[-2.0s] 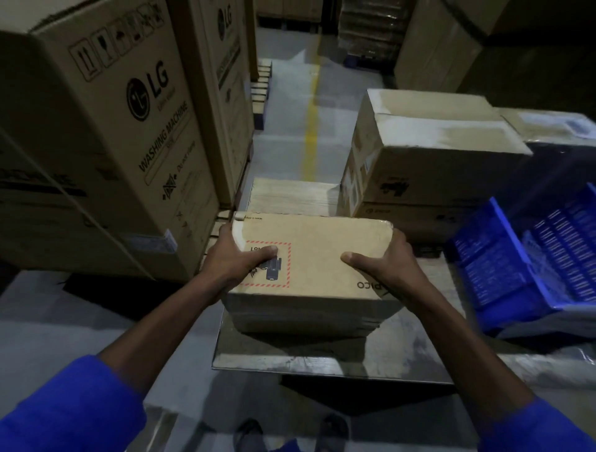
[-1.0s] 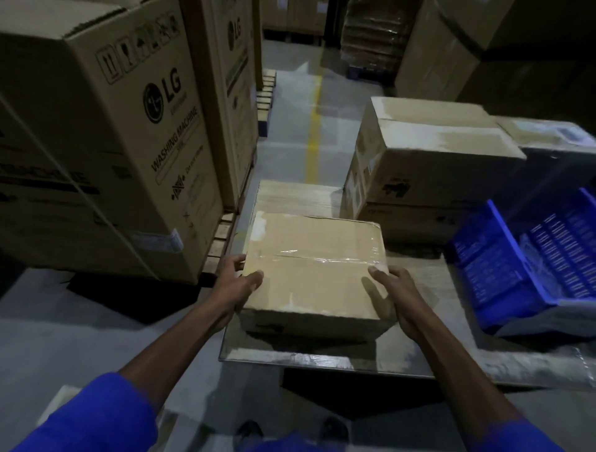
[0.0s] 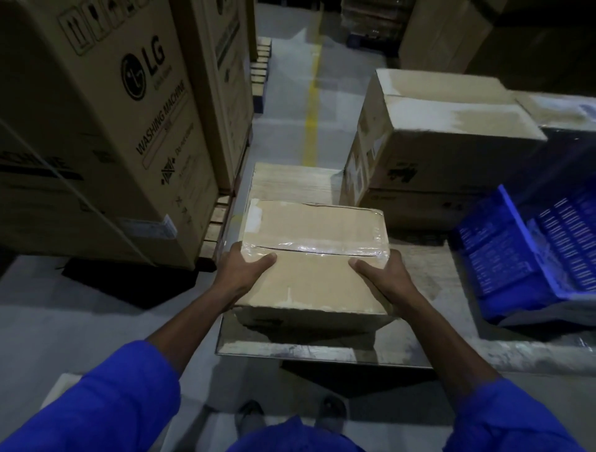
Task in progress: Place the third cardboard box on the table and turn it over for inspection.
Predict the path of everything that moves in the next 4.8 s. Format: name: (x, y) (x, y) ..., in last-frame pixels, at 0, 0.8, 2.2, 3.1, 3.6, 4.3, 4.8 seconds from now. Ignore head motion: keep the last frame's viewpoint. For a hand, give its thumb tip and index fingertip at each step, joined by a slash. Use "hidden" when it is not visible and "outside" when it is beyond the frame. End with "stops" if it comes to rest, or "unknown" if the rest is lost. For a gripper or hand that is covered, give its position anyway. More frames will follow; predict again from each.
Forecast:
punctured brown PICO cardboard box: (314, 264) (322, 255) (322, 253) (312, 230) (335, 242) (335, 239) (300, 234)
left hand: (275, 253)/(258, 247) (214, 222)/(242, 232) (273, 226)/(250, 216) (224, 231)/(220, 217) (261, 187)/(283, 213) (307, 213)/(296, 216) (251, 217)/(248, 222)
right hand: (351, 257)/(373, 247) (427, 237)/(399, 242) (413, 232)/(383, 239) (411, 242)/(385, 245) (415, 208)/(394, 213) (369, 219)/(374, 203) (362, 258)/(352, 271)

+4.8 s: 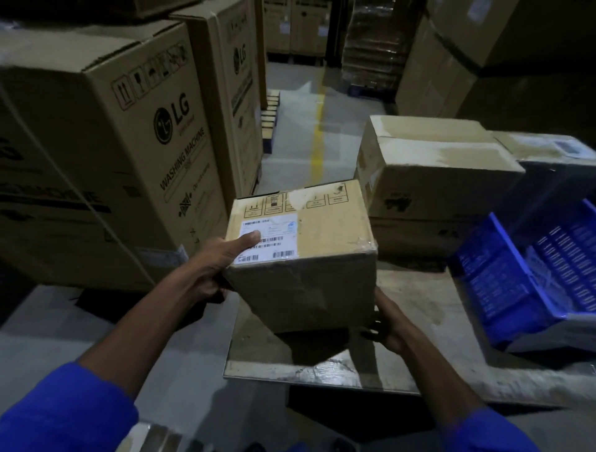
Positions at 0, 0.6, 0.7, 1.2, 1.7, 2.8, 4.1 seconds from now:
punctured brown PICO cardboard box: (305, 256) (345, 268) (341, 270) (338, 268) (322, 254) (339, 256) (301, 257)
left hand: (262, 238)/(259, 245) (272, 249)/(284, 265) (263, 237)/(281, 257) (281, 245)/(273, 256) (244, 241)/(241, 234) (314, 232)/(302, 228) (217, 246)/(232, 262)
right hand: (364, 280)/(355, 294) (418, 264)/(421, 262) (411, 262)/(418, 258) (428, 254)/(410, 260) (404, 268)/(392, 272) (374, 238)/(402, 225) (393, 244)/(375, 246)

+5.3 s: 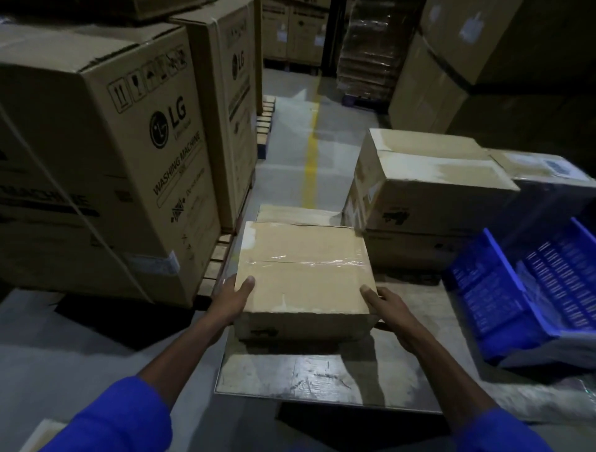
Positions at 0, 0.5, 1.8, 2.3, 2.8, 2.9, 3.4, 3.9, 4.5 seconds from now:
punctured brown PICO cardboard box: (304, 278) (300, 255) (265, 255) (293, 261) (283, 260) (287, 283) (293, 297) (317, 299) (352, 289)
left hand: (251, 275)/(250, 275) (224, 242)/(230, 245) (166, 289)/(175, 274) (209, 304)/(215, 299) (167, 268)/(193, 273) (181, 265)/(196, 270) (212, 272)/(220, 274) (239, 290)/(248, 308) (269, 264)/(286, 260)
right hand: (363, 284)/(363, 288) (357, 300)/(366, 274) (337, 273)/(352, 256) (360, 277)/(376, 245) (378, 266)/(372, 253) (371, 274)/(360, 265) (368, 253)/(362, 265) (414, 280)/(406, 281) (411, 331)/(402, 310)

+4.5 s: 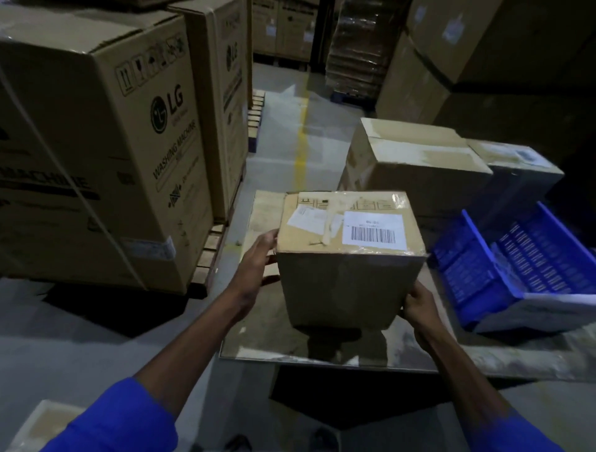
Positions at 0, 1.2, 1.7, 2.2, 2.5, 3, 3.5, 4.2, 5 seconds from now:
punctured brown PICO cardboard box: (346, 256) (495, 223) (552, 212) outside (548, 217) (498, 234) (490, 232) (488, 231) (494, 229)
left hand: (275, 230)/(289, 229) (446, 295)/(433, 275) unknown
right hand: (398, 295)/(390, 278) (583, 308)/(576, 281) unknown

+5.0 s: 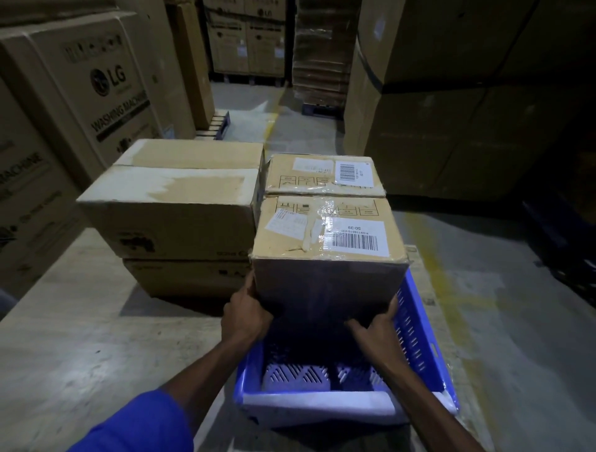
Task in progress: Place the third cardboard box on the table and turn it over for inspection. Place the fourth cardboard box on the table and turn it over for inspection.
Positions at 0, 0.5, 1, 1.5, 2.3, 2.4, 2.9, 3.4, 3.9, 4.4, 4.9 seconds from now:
left hand: (270, 309)/(257, 267) (271, 307)/(257, 266) (270, 319)/(249, 280) (253, 323)/(224, 284) outside outside outside outside outside outside outside
right hand: (345, 318)/(402, 295) (351, 319)/(401, 296) (357, 311)/(402, 291) (359, 320)/(419, 303) outside outside outside outside outside outside outside

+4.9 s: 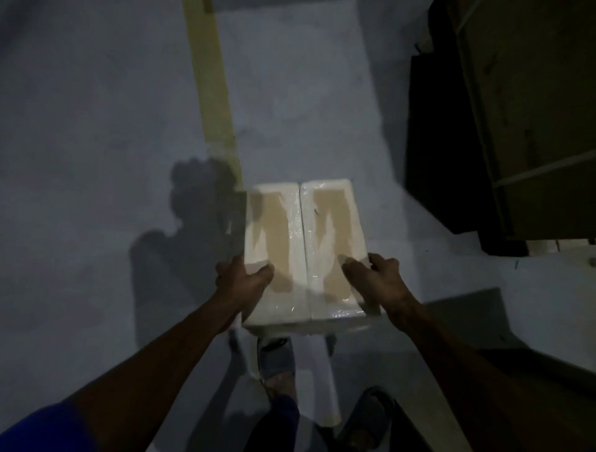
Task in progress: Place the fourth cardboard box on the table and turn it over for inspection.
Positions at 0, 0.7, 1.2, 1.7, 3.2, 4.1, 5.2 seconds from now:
cardboard box with white peeled patches: (305, 254) (439, 205) hidden hidden hidden hidden hidden
left hand: (273, 260)/(256, 267) (405, 225)/(327, 166) unknown
right hand: (338, 256)/(357, 261) outside unknown

